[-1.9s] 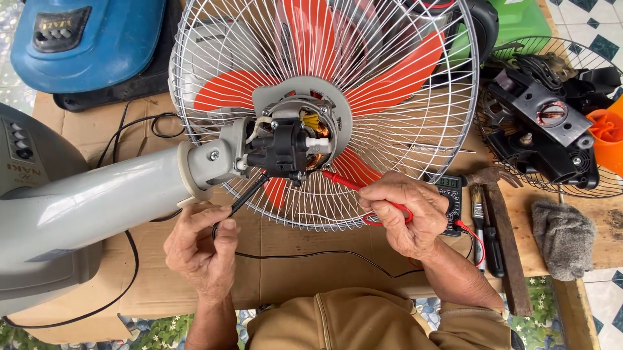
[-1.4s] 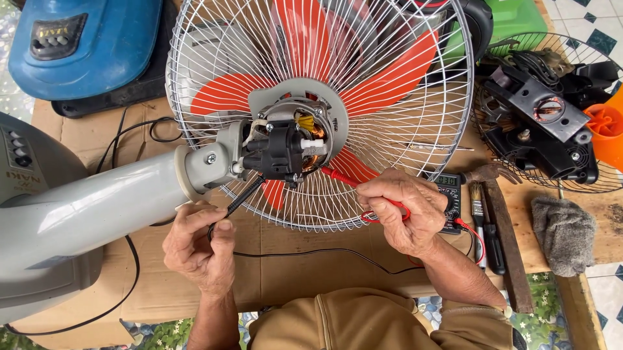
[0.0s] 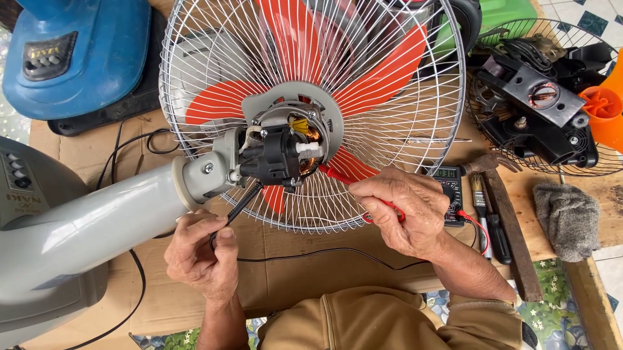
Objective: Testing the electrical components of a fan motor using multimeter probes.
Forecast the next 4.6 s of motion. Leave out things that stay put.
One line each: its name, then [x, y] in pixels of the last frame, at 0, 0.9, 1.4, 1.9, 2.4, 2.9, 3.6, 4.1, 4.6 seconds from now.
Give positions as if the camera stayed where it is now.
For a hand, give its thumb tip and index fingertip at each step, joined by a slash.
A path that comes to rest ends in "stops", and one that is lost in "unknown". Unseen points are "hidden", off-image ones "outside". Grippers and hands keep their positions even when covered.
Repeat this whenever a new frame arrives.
red multimeter probe: [358, 189] [362, 189] [363, 194] [364, 212] [396, 136] [271, 90] [241, 107] [242, 100] [240, 110]
black multimeter probe: [240, 205] [240, 206] [238, 214] [226, 227] [214, 193] [204, 184] [194, 179] stops
left hand: [224, 225]/[222, 224] [219, 230]/[219, 228] [225, 233]/[224, 231] [213, 253]/[208, 252] [199, 216]/[201, 208] [182, 200]/[183, 190] [169, 176]/[175, 177] [171, 172]/[182, 174] [170, 175]/[180, 174]
right hand: [365, 197]/[356, 185] [370, 199]/[362, 187] [376, 203]/[365, 194] [380, 222]/[373, 214] [420, 121]/[392, 117] [261, 64]/[266, 90] [207, 90]/[234, 109] [214, 89]/[238, 110] [213, 97]/[242, 119]

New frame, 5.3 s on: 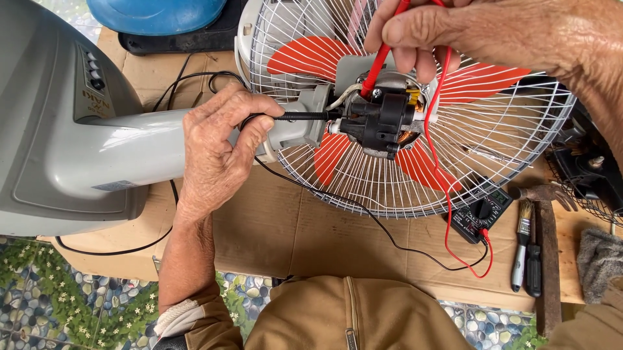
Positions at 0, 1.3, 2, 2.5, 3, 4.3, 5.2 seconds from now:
red multimeter probe: [384, 49] [376, 202] [358, 179] [356, 179] [355, 180] [450, 181] [434, 159]
black multimeter probe: [296, 116] [299, 116] [298, 117] [300, 118] [297, 111] [312, 138] [294, 160]
left hand: [270, 111]/[279, 113] [272, 120]/[278, 117] [272, 119]/[279, 120] [273, 120]/[279, 118] [270, 109]/[277, 107] [296, 148]/[300, 146] [269, 191]/[276, 188]
right hand: [383, 22]/[373, 47] [367, 221]/[363, 208] [361, 201]/[352, 186] [361, 205]/[348, 185] [359, 205]/[350, 185] [474, 190]/[452, 179] [452, 166]/[434, 157]

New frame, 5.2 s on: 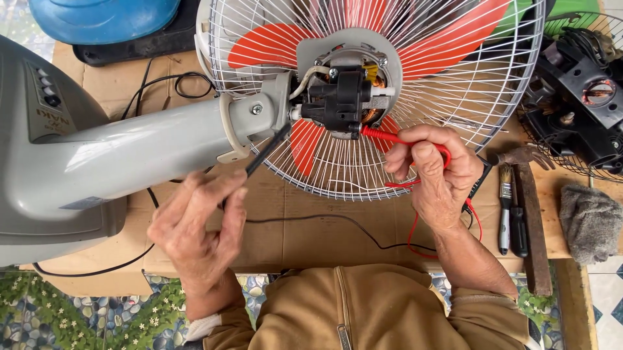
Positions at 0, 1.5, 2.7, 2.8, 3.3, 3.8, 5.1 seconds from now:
red multimeter probe: [401, 140] [423, 140] [425, 133] [433, 135] [413, 140] [409, 139] [414, 146]
black multimeter probe: [260, 157] [305, 161] [301, 159] [308, 159] [299, 157] [296, 160] [296, 162]
left hand: [238, 192]/[245, 189] [295, 181]/[296, 169] [288, 179]/[294, 168] [288, 180]/[294, 170] [294, 174]/[288, 165] [288, 173]/[288, 167] [288, 173]/[288, 168]
right hand: [418, 145]/[401, 138] [450, 148]/[434, 137] [450, 136]/[432, 130] [456, 139]/[436, 133] [439, 153]/[425, 141] [434, 150]/[421, 140] [432, 167]/[423, 152]

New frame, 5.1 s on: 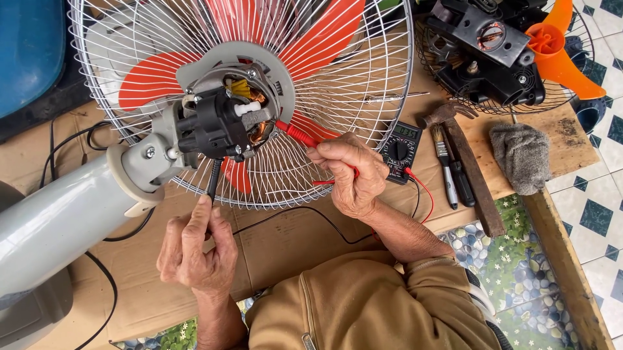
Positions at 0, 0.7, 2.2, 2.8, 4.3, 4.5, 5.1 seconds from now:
red multimeter probe: [313, 144] [315, 140] [326, 148] [315, 119] [314, 112] [314, 113] [347, 135]
left hand: [207, 204]/[204, 199] [208, 203]/[202, 200] [213, 213]/[201, 205] [213, 228]/[199, 221] [212, 216]/[201, 207] [213, 211]/[201, 205] [211, 213]/[195, 203]
right hand: [335, 159]/[324, 146] [340, 151]/[327, 140] [358, 162]/[343, 151] [340, 138]/[322, 124] [319, 119]/[329, 112] [316, 119]/[328, 112] [349, 141]/[358, 129]

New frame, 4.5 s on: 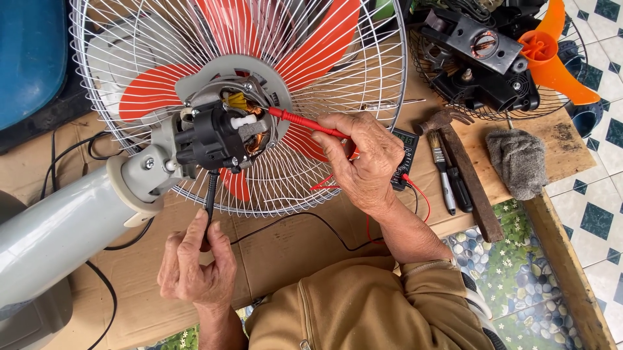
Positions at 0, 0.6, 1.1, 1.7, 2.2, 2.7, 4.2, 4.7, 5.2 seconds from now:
red multimeter probe: [310, 123] [342, 144] [330, 153] [310, 149] [307, 150] [314, 148] [313, 166] [302, 163] [297, 168]
left hand: [211, 219]/[199, 214] [209, 221]/[193, 212] [210, 223]/[195, 211] [211, 220]/[197, 208] [214, 217]/[199, 207] [208, 215]/[195, 206] [214, 213]/[202, 206] stops
right hand: [312, 129]/[324, 122] [344, 150]/[353, 138] [334, 159]/[341, 146] [318, 153]/[318, 144] [310, 162]/[313, 140] [318, 151]/[312, 139] [309, 170]/[311, 157] [297, 166]/[297, 152] [294, 172]/[291, 155]

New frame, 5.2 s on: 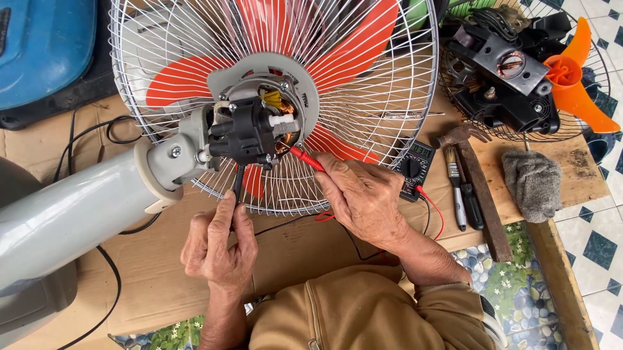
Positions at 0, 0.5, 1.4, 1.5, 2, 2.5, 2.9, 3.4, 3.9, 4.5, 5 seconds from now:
red multimeter probe: [323, 170] [319, 173] [322, 166] [322, 165] [330, 160] [326, 155] [325, 159] [322, 169] [315, 173] [328, 172] [324, 167]
right hand: [320, 173]/[319, 156] [316, 177]/[316, 160] [322, 173]/[322, 154] [323, 172]/[322, 161] [334, 164]/[331, 142] [330, 159]/[327, 150] [325, 166]/[326, 151] [318, 176]/[321, 161] [313, 180]/[316, 164] [329, 178]/[327, 163] [325, 168]/[326, 160]

